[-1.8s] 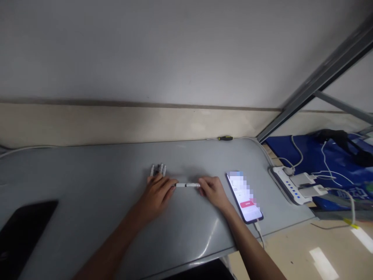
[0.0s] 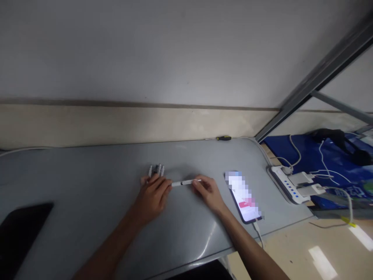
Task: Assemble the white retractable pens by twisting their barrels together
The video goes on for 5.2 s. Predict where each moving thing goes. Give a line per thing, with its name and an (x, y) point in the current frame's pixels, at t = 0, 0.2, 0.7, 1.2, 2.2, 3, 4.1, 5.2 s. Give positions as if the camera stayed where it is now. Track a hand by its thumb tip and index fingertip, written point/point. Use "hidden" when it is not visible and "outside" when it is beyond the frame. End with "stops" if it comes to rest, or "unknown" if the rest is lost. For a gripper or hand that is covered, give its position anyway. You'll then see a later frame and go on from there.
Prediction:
white retractable pen with grey grip: (177, 184) (187, 182) (207, 190) (205, 191) (209, 190) (213, 192) (222, 193) (222, 193)
white retractable pen with grey grip: (162, 171) (162, 171) (162, 171) (162, 171) (162, 171) (162, 171) (156, 198) (163, 210)
left hand: (169, 186)/(172, 187) (174, 192)/(178, 189) (163, 180)/(165, 178) (163, 182)/(165, 180) (165, 182)/(167, 180) (165, 203)/(169, 196) (159, 220)/(159, 219) (155, 224)/(155, 218)
right hand: (192, 180)/(193, 188) (204, 170)/(199, 174) (207, 169)/(206, 162) (204, 170)/(204, 165) (207, 167)/(208, 170) (207, 186)/(205, 175) (216, 220)/(213, 212) (188, 231)/(186, 225)

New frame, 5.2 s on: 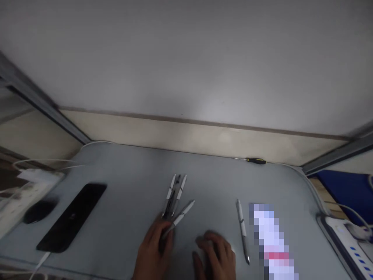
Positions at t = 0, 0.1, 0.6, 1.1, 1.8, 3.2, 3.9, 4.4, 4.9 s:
white retractable pen with grey grip: (179, 218) (180, 216) (187, 218) (191, 231) (191, 235) (202, 184) (204, 181) (203, 185) (183, 194)
left hand: (170, 231)/(171, 225) (170, 227)/(172, 222) (175, 230)/(180, 228) (181, 241)/(190, 240) (186, 246)/(191, 244) (199, 185)/(199, 193) (204, 189)/(204, 191) (201, 197)/(200, 201) (178, 208)/(180, 210)
right hand: (200, 253)/(199, 245) (201, 251)/(200, 243) (203, 249)/(201, 244) (205, 246)/(204, 224) (208, 250)/(201, 245) (213, 190)/(209, 189) (211, 192)/(214, 192) (213, 201)/(215, 200) (219, 215)/(217, 207)

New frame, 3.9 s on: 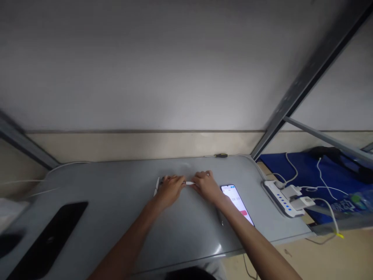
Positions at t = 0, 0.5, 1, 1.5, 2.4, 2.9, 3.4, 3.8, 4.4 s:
white retractable pen with grey grip: (186, 183) (186, 188) (168, 199) (156, 207) (179, 182) (178, 184) stops
left hand: (185, 183)/(185, 185) (183, 188)/(183, 193) (165, 200)/(167, 203) (152, 210)/(156, 214) (175, 183)/(176, 186) (174, 185)/(176, 187) stops
right hand: (191, 183)/(193, 184) (193, 189)/(195, 189) (198, 198)/(197, 193) (208, 197)/(206, 201) (191, 182)/(191, 183) (190, 183)/(188, 183) (191, 187)/(189, 184) (193, 187)/(192, 187) (191, 185)/(191, 186)

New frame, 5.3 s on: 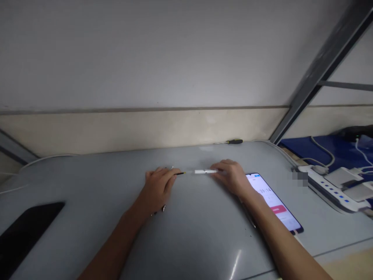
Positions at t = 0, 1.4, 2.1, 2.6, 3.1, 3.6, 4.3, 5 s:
white retractable pen with grey grip: (194, 172) (186, 179) (184, 176) (185, 177) (184, 177) (184, 177) (228, 173) (226, 172)
left hand: (174, 176)/(182, 174) (183, 181)/(185, 183) (179, 177)/(183, 180) (180, 178)/(183, 181) (180, 177)/(184, 181) (179, 177)/(181, 183) (184, 181)/(186, 184) (170, 176)/(170, 176)
right hand: (211, 173)/(210, 171) (202, 175)/(204, 187) (203, 176)/(206, 180) (204, 175)/(208, 183) (202, 176)/(208, 183) (201, 178)/(202, 178) (221, 154)/(218, 159) (224, 153)/(222, 148)

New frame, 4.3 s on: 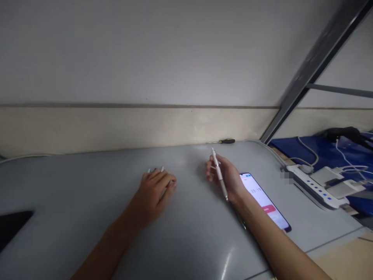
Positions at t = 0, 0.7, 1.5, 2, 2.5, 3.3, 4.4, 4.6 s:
white retractable pen with grey grip: (220, 175) (219, 174) (219, 177) (220, 190) (225, 200) (228, 202) (219, 182) (218, 180)
left hand: (174, 184)/(176, 187) (160, 179)/(160, 178) (161, 179)/(162, 176) (161, 178)/(162, 176) (161, 178)/(162, 176) (161, 179)/(162, 176) (163, 179)/(165, 176) (164, 179)/(165, 176)
right hand: (214, 155)/(210, 161) (216, 155)/(214, 149) (214, 155)/(215, 156) (208, 170)/(205, 171) (217, 174)/(213, 170) (216, 174)/(212, 170) (219, 187)/(216, 179) (214, 183)/(212, 175)

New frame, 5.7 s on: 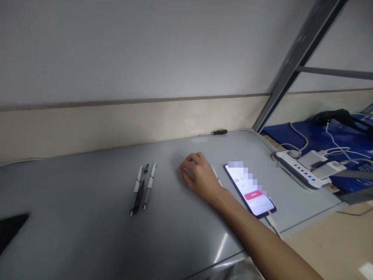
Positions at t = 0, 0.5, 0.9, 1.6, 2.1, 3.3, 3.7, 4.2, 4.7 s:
white retractable pen with grey grip: (149, 186) (149, 186) (149, 186) (167, 175) (169, 168) (170, 169) (171, 169) (174, 171) (174, 170)
right hand: (185, 170)/(181, 172) (183, 171)/(180, 173) (185, 171)/(180, 171) (188, 171)/(182, 164) (186, 166)/(186, 166) (186, 166)/(185, 167) (186, 168)/(184, 164) (187, 168)/(188, 175) (188, 170)/(186, 168)

